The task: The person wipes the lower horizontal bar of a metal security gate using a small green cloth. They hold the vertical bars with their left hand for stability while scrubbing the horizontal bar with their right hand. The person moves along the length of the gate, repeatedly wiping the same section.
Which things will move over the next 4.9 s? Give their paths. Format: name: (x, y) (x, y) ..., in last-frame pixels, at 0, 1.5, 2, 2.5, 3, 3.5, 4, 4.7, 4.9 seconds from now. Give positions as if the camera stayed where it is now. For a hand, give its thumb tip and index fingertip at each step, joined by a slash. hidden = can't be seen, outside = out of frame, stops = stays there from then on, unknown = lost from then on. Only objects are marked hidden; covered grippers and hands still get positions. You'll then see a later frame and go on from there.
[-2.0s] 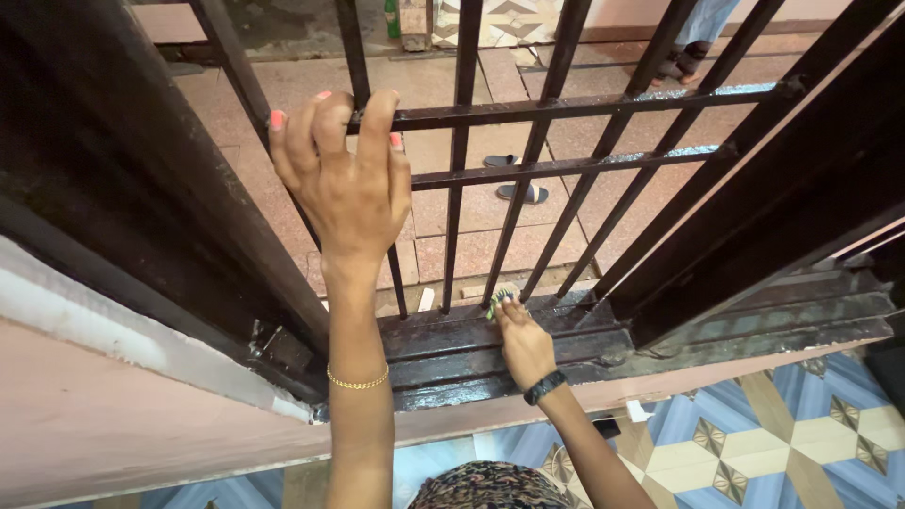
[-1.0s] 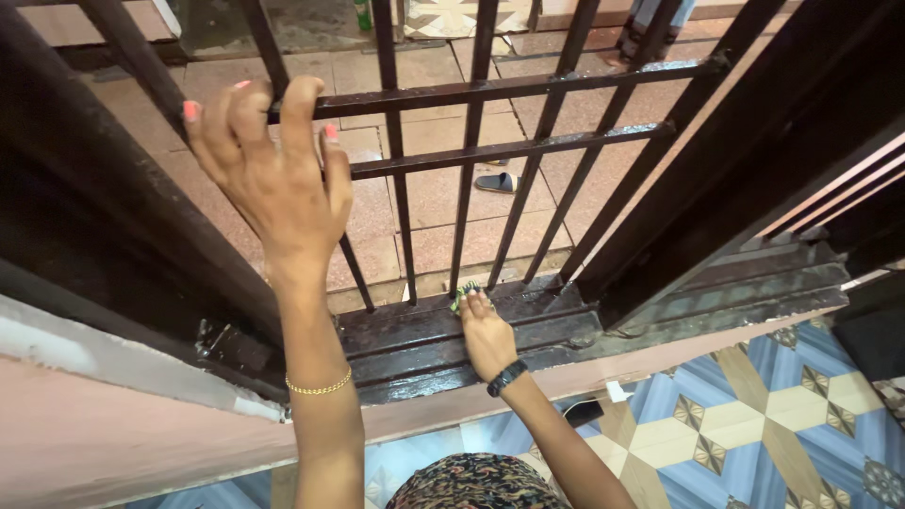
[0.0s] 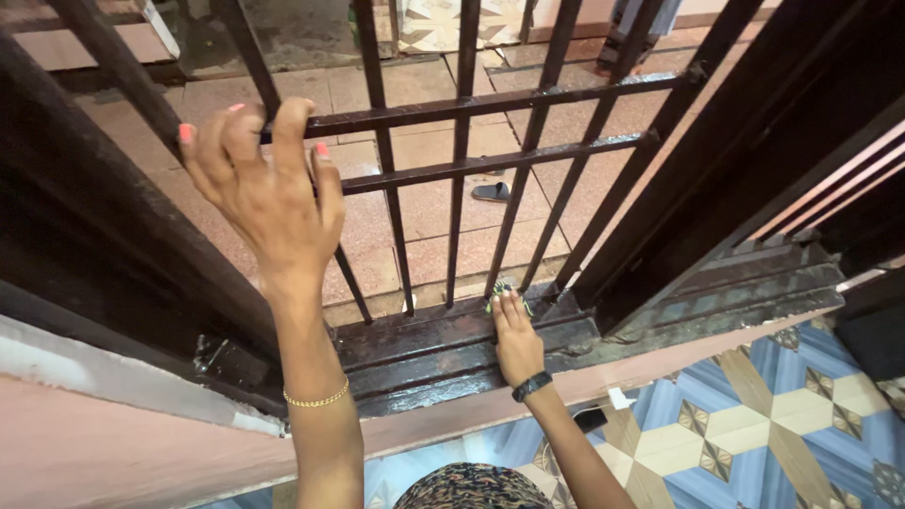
left hand: (311, 154)/(307, 124) (323, 157)/(312, 119) (322, 157)/(314, 121) (321, 151)/(313, 120) (306, 161)/(303, 131) (301, 166)/(295, 138) stops
right hand: (509, 337)/(497, 299) (512, 329)/(498, 295) (518, 323)/(500, 295) (512, 330)/(498, 297) (514, 330)/(499, 298) (511, 325)/(496, 294) (504, 336)/(496, 298) (504, 309)/(494, 283) (503, 309)/(493, 285)

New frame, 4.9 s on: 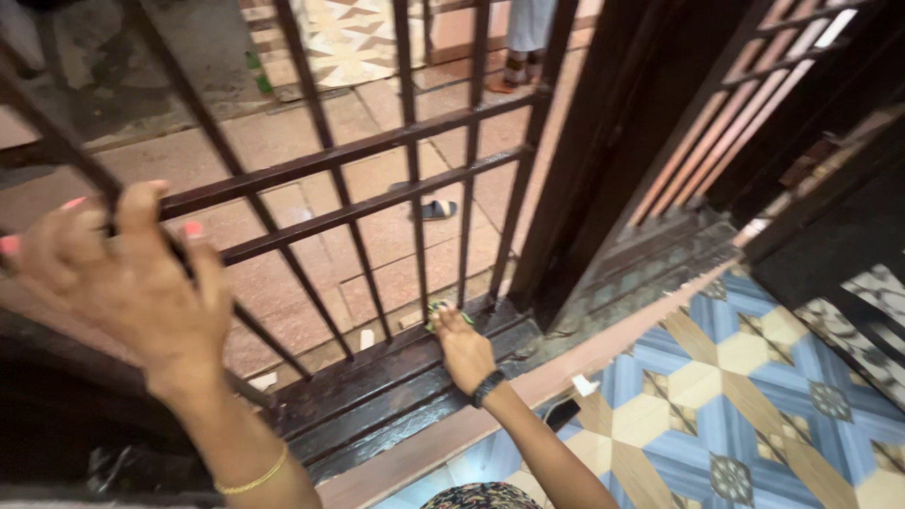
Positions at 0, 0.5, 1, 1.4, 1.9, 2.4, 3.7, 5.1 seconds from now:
right hand: (449, 335)/(436, 314) (456, 343)/(437, 314) (454, 341)/(437, 310) (451, 343)/(437, 316) (455, 346)/(438, 317) (465, 353)/(447, 320) (452, 336)/(434, 311) (480, 313)/(468, 296)

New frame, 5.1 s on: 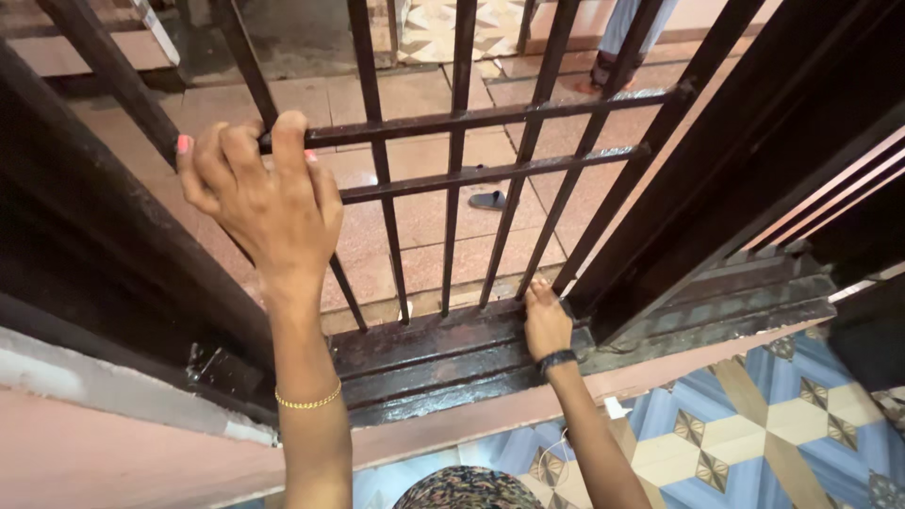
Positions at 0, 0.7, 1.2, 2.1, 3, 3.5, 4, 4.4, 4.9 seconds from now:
small green patterned cloth: hidden hidden hidden hidden hidden (536, 298) (531, 306) (533, 309) (515, 328)
left hand: (303, 173)/(302, 145) (305, 178)/(304, 147) (304, 174)/(302, 141) (270, 179)/(279, 159) (280, 165)/(274, 153) (299, 163)/(290, 119) (294, 152)/(292, 119) (314, 160)/(298, 116) (309, 150)/(304, 129)
right hand: (537, 307)/(528, 288) (542, 320)/(532, 289) (540, 318)/(532, 292) (535, 317)/(528, 289) (541, 323)/(529, 293) (544, 316)/(532, 291) (547, 324)/(530, 295) (548, 332)/(535, 298) (532, 354)/(516, 325)

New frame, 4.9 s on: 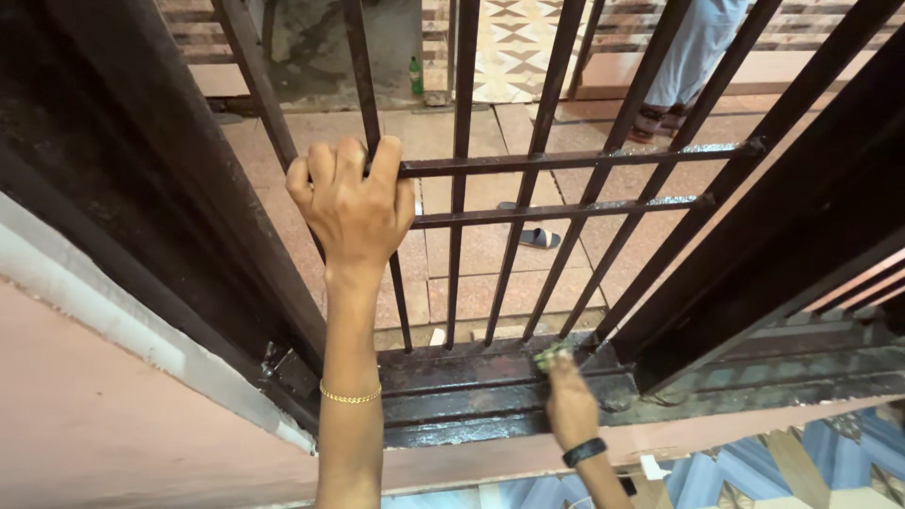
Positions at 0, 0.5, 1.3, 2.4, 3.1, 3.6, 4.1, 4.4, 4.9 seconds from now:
small green patterned cloth: (552, 358) (551, 357) (513, 360) (566, 355) (489, 370) (530, 361) (472, 365) (561, 351) (410, 371)
right hand: (567, 386)/(553, 354) (541, 368)/(548, 343) (510, 374)/(505, 364) (579, 375)/(569, 351) (513, 389)/(489, 365) (548, 384)/(524, 356) (505, 369)/(495, 356) (532, 361)/(554, 345) (391, 411)/(409, 363)

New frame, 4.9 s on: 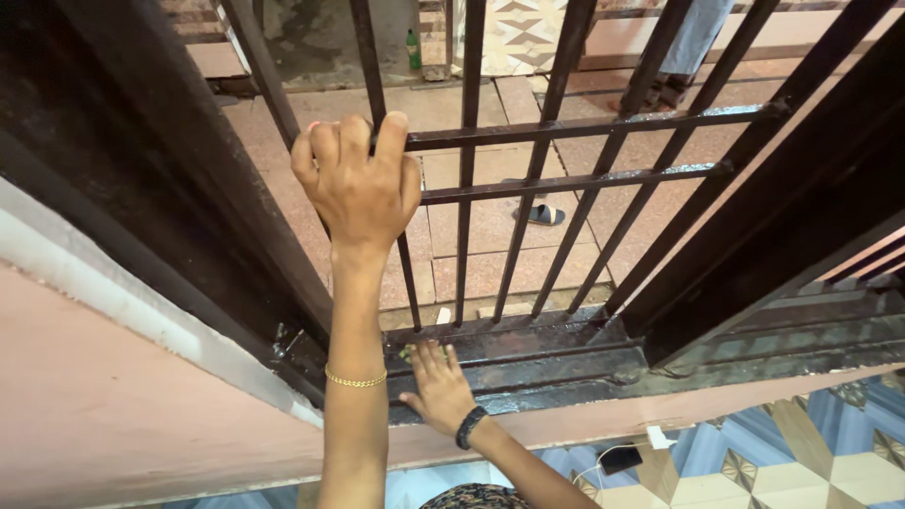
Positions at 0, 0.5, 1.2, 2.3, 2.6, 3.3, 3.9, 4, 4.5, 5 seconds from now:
small green patterned cloth: (420, 353) (566, 331) (526, 343) (539, 341) (541, 341) (544, 340) (496, 346) (478, 348) (567, 340) (442, 357)
left hand: (394, 147)/(397, 122) (396, 144)/(395, 120) (402, 156)/(396, 116) (401, 162)/(397, 120) (404, 157)/(396, 117) (481, 407)/(484, 391) (437, 404)/(440, 384) (442, 390)/(444, 368) (429, 381)/(426, 346) (425, 379)/(422, 344)
right hand: (402, 393)/(419, 345) (513, 334)/(542, 332) (478, 358)/(505, 336) (490, 361)/(519, 327) (437, 362)/(466, 363) (497, 368)/(518, 335) (460, 371)/(472, 342) (449, 377)/(456, 346) (524, 352)/(541, 330) (438, 384)/(437, 353)

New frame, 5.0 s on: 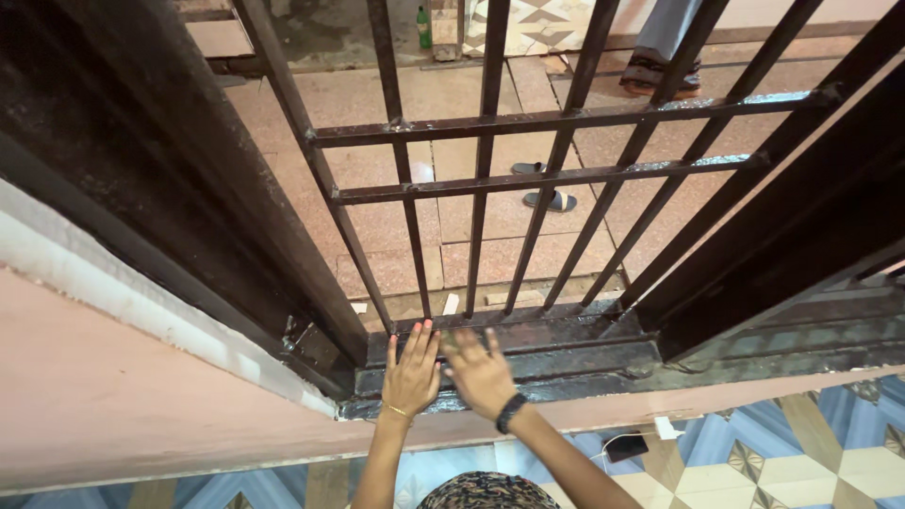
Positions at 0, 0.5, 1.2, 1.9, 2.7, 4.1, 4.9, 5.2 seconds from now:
small green patterned cloth: (454, 344) (578, 330) (592, 339) (482, 347) (461, 347) (520, 340) (500, 350) (492, 354)
left hand: (437, 364)/(434, 330) (438, 362)/(436, 331) (439, 363)/(437, 329) (439, 362)/(438, 329) (442, 361)/(439, 329) (432, 364)/(434, 329) (461, 369)/(456, 333) (491, 379)/(474, 337)
right hand: (449, 369)/(449, 340) (543, 338)/(561, 321) (601, 366)/(583, 335) (500, 369)/(480, 351) (485, 371)/(465, 351) (534, 355)/(518, 337) (462, 367)/(455, 338) (525, 348)/(522, 327)

